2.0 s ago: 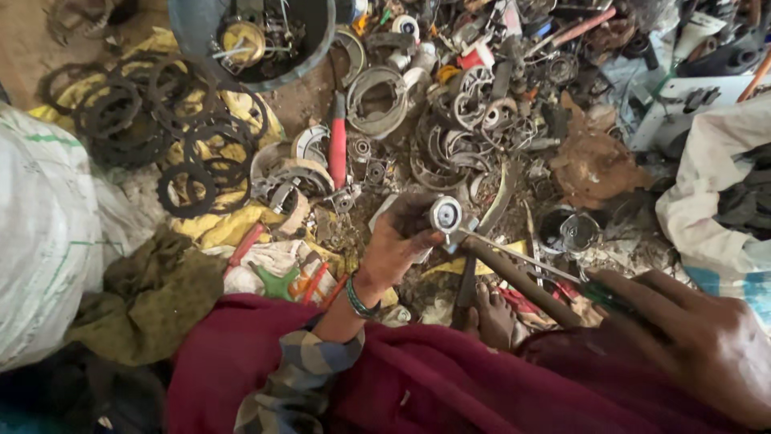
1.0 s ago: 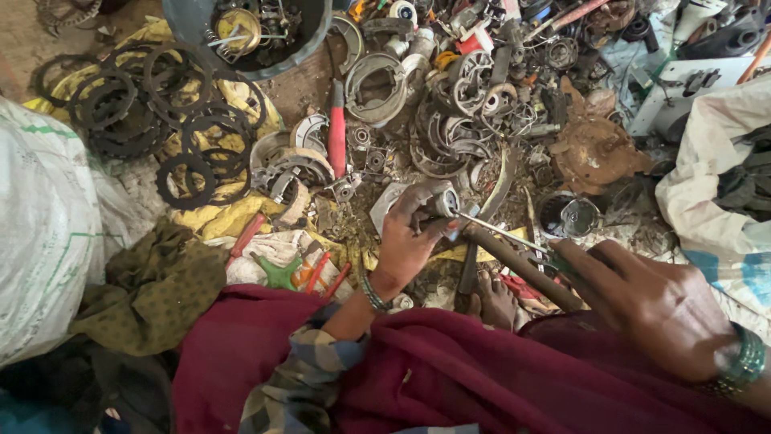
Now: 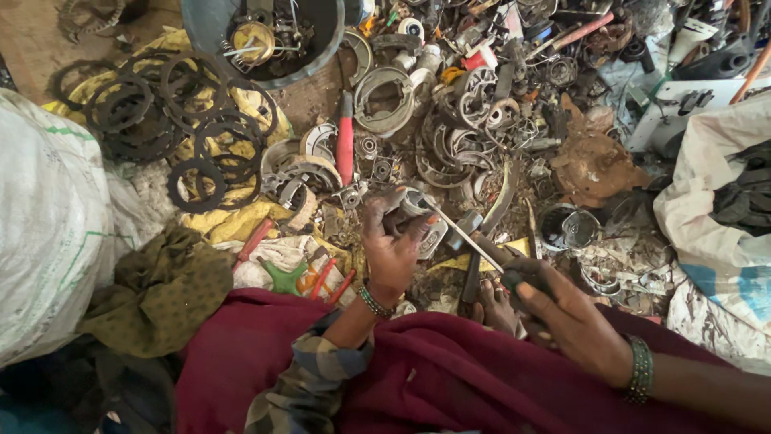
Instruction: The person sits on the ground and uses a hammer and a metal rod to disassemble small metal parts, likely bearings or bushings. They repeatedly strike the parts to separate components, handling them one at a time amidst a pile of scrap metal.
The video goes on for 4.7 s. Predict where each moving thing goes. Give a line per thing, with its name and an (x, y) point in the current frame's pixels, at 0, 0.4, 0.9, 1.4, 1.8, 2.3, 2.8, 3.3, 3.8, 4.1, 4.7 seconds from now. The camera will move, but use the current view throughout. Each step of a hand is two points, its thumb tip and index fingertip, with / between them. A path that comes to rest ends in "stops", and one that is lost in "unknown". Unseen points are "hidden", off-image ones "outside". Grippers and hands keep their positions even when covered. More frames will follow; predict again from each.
small cylindrical metal housing: (411, 205) (412, 197) (418, 210) (408, 207) (419, 213) (419, 237) (386, 224) (403, 211) (391, 222) (397, 230) (405, 225)
green-handled screwdriver: (492, 262) (495, 255) (497, 258) (490, 261) (496, 264) (483, 277) (442, 289) (462, 228) (506, 270) (503, 272) (488, 261)
left hand: (428, 216)/(406, 195) (427, 212)/(407, 182) (429, 234)/(417, 190) (432, 220)/(408, 186) (428, 226)/(420, 199) (402, 203)/(436, 227) (366, 201)/(391, 212) (375, 189)/(390, 171) (373, 212)/(387, 183) (389, 238)/(399, 195) (387, 220)/(392, 185)
right hand: (523, 288)/(506, 277) (531, 278)/(513, 264) (538, 289)/(529, 259) (524, 288)/(510, 276) (514, 292)/(509, 270) (505, 304)/(499, 252) (458, 308)/(463, 325) (477, 255)/(469, 258) (529, 296)/(509, 254) (535, 299)/(505, 251) (528, 295)/(490, 238)

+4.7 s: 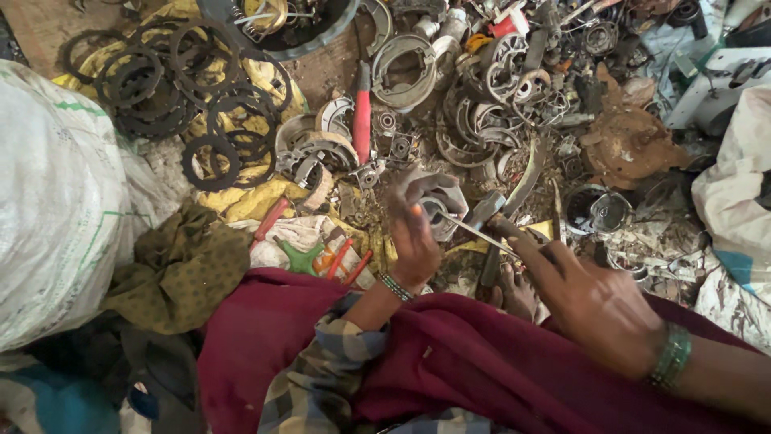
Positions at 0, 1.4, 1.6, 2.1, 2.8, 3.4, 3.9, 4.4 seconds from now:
small cylindrical metal housing: (431, 211) (451, 226) (468, 240) (492, 267) (500, 272) (505, 258) (509, 265) (511, 257)
green-handled screwdriver: (513, 252) (565, 190) (539, 224) (504, 252) (504, 250) (539, 228) (514, 248) (529, 229)
left hand: (413, 205)/(419, 167) (424, 197)/(437, 168) (435, 230)/(444, 167) (467, 241)/(477, 181) (483, 246)/(492, 191) (522, 290)/(527, 219) (514, 292)/(524, 244) (524, 286)/(526, 232)
right hand: (553, 290)/(518, 229) (572, 210)/(560, 204) (521, 260)/(538, 248) (503, 288)/(506, 248) (510, 284)/(514, 252) (527, 254)/(522, 228) (522, 267)/(522, 240) (535, 245)/(547, 241)

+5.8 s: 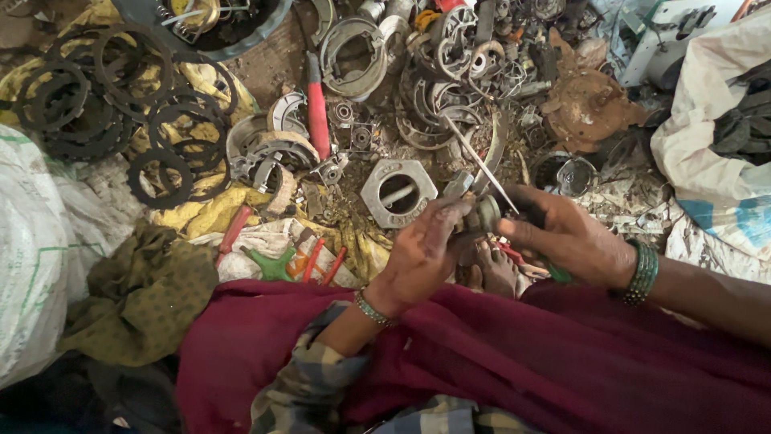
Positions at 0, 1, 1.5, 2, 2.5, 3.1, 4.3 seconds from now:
green-handled screwdriver: (508, 201) (508, 196) (519, 190) (512, 201) (506, 206) (508, 198) (525, 183)
left hand: (465, 228)/(469, 198) (459, 217)/(465, 204) (479, 220)/(477, 196) (496, 237)/(484, 201) (498, 252)/(478, 225) (492, 246)/(478, 212) (482, 218)/(476, 200)
right hand: (498, 228)/(487, 199) (501, 231)/(492, 204) (504, 221)/(499, 215) (523, 200)/(515, 237) (512, 206)/(505, 232) (511, 206)/(501, 219) (503, 215)/(502, 193)

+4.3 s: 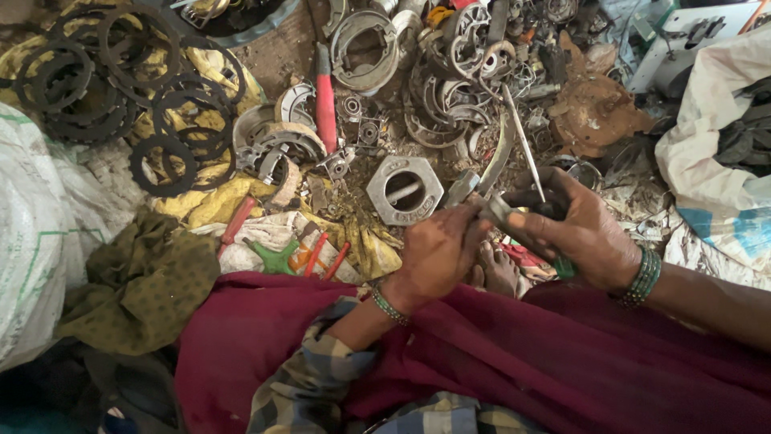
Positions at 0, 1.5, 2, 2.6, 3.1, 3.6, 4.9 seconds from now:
small cylindrical metal housing: (496, 216) (490, 226) (494, 227) (501, 233) (503, 246) (395, 169) (386, 167)
green-handled screwdriver: (537, 188) (515, 210) (506, 209) (526, 192) (513, 215) (657, 162) (588, 246)
left hand: (492, 221)/(486, 203) (496, 242)/(487, 199) (477, 243)/(491, 211) (486, 237)/(500, 210) (480, 258)/(511, 234) (413, 187)/(395, 145) (392, 178)/(383, 172)
right hand: (514, 219)/(512, 197) (506, 240)/(509, 213) (506, 244)/(510, 221) (520, 224)/(518, 219) (526, 244)/(522, 226) (631, 188)/(623, 182) (595, 250)/(587, 241)

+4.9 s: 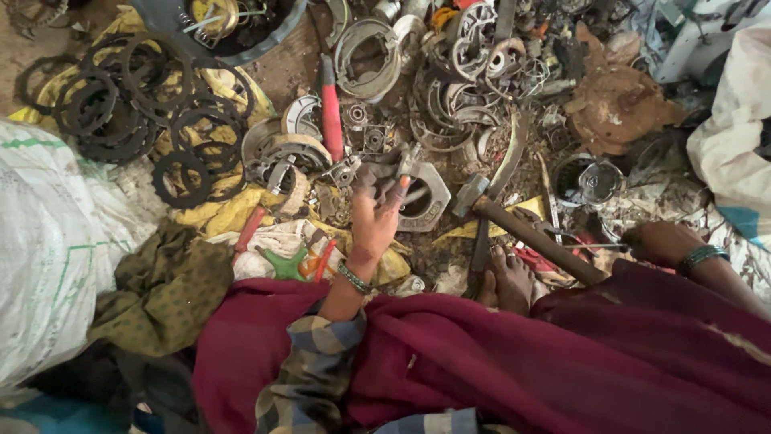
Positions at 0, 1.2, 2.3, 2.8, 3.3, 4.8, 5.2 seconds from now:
small cylindrical metal housing: (399, 169) (368, 178) (370, 181) (366, 180) (370, 189) (303, 238) (309, 233)
green-handled screwdriver: (620, 246) hidden (582, 262) stops
wooden-handled hammer: (525, 233) (511, 226) (497, 239) (498, 239) (498, 241) (436, 257) (502, 238)
left hand: (405, 180)/(396, 175) (376, 186)/(369, 180) (363, 195)/(375, 171) (373, 180)/(371, 172) (366, 188)/(364, 180) (317, 236)/(297, 226) (321, 235)/(309, 223)
right hand: (629, 251)/(621, 241) (522, 243)/(533, 220) (501, 254)/(509, 256) (498, 255)/(508, 251) (496, 259)/(504, 252) (453, 229)/(458, 204) (489, 208)/(504, 182)

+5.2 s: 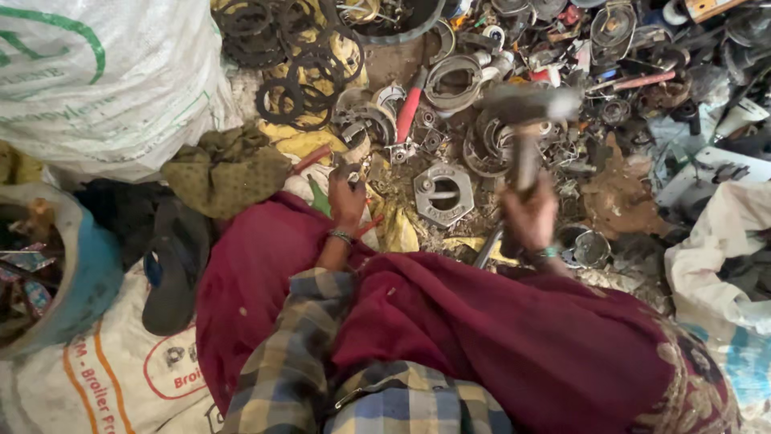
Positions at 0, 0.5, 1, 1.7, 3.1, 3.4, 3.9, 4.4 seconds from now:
small cylindrical metal housing: (353, 176) (351, 176) (351, 178) (353, 178) (376, 182) (409, 200) (441, 173) (510, 230)
wooden-handled hammer: (525, 151) (459, 209) (661, 157) (670, 158) (483, 220) (486, 245) (490, 265) (517, 219)
left hand: (361, 182)/(358, 168) (363, 179)/(358, 166) (363, 180)/(357, 169) (363, 180)/(357, 169) (383, 179)/(382, 173) (416, 201)/(412, 178) (443, 181)/(445, 163) (503, 233)/(516, 217)
right hand: (507, 185)/(524, 173) (466, 232)/(477, 217) (631, 153)/(650, 144) (611, 157)/(606, 149) (483, 247)/(496, 234) (483, 268)/(497, 263) (487, 287)/(492, 293) (528, 241)/(509, 226)

